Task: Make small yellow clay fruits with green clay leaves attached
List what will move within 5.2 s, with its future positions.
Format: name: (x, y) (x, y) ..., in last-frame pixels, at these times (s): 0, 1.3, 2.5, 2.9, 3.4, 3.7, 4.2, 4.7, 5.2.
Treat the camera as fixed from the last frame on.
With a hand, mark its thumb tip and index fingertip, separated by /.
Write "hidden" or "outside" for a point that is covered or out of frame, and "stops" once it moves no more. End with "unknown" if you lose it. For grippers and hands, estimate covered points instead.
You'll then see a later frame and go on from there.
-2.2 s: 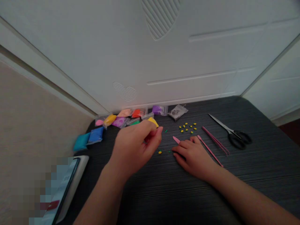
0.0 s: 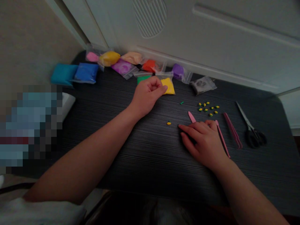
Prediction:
right hand: (183, 136)/(178, 128) (186, 134)/(181, 124) (181, 137)/(178, 125) stops

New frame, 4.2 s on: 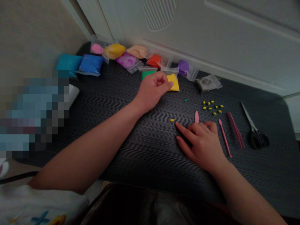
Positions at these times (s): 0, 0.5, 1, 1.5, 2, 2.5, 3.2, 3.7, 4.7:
right hand: (181, 137)/(177, 124) (181, 137)/(178, 123) (183, 136)/(180, 121) (185, 135)/(181, 123) (184, 135)/(180, 123) (184, 134)/(180, 123) (185, 134)/(181, 125) (187, 130)/(185, 124) (188, 131)/(189, 128)

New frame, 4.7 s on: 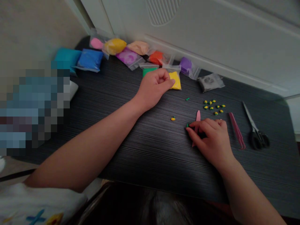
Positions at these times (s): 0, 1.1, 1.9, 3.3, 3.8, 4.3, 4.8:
small green clay piece: (187, 126) (187, 125) (182, 122) (182, 122) (188, 122) stops
right hand: (189, 130)/(190, 127) (190, 129)/(189, 127) (185, 127)/(184, 124) (189, 130)/(184, 123) (192, 127)/(189, 124) (196, 126)/(193, 121) (193, 129)/(191, 125)

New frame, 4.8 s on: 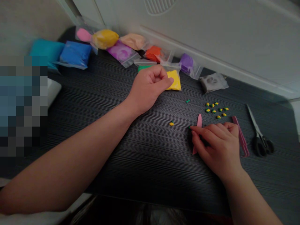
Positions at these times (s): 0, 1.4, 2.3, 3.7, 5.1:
small green clay piece: (190, 128) (194, 129) (206, 129) (196, 137) (194, 133)
left hand: (173, 80)/(165, 86) (172, 80)/(165, 86) (172, 80)/(164, 85) (197, 136)/(194, 136) (196, 133)/(192, 133)
right hand: (194, 135)/(191, 130) (197, 133)/(198, 126) (207, 133)/(208, 131) (195, 144)/(194, 143) (195, 140)/(196, 139)

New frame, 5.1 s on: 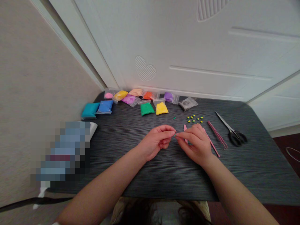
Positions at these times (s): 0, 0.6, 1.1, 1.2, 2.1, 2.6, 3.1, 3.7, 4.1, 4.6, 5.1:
small yellow clay fruit: hidden hidden hidden hidden (176, 133) (177, 133) (177, 134) hidden hidden hidden (167, 135)
left hand: (175, 133)/(175, 134) (178, 135)/(176, 134) (176, 132)/(175, 132) (176, 133)/(176, 133) (177, 132)/(176, 132) (177, 133)/(177, 132) (177, 136)/(177, 137) (176, 133)/(175, 133) (177, 134)/(176, 133) (176, 133)/(175, 133) (168, 133)/(168, 133)
right hand: (179, 139)/(177, 136) (180, 137)/(178, 135) (179, 136)/(177, 130) (179, 137)/(178, 132) (179, 135)/(178, 135) (180, 136)/(178, 135) (179, 137)/(178, 135) (180, 136)/(179, 135) (180, 137)/(178, 134) stops

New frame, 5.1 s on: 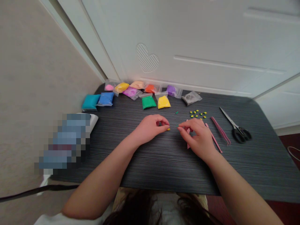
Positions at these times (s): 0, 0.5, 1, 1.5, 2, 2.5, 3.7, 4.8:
small green clay piece: (178, 127) (175, 128) (176, 127) (177, 127) (179, 127) (184, 123) (180, 127) (180, 127)
small yellow clay fruit: (168, 129) (168, 129) (169, 129) (169, 129) (169, 129) hidden hidden (179, 128)
left hand: (170, 127)/(170, 127) (173, 130)/(175, 127) (173, 128)/(175, 129) (174, 129)/(177, 129) (176, 129)/(179, 129) (180, 133)/(184, 124) (179, 130)/(180, 129) (179, 129)/(180, 127)
right hand: (180, 130)/(179, 129) (179, 131)/(177, 130) (180, 131)/(179, 127) (180, 132)/(178, 128) (181, 130)/(179, 129) (186, 126)/(185, 125) (183, 132)/(182, 129) (184, 132)/(184, 129)

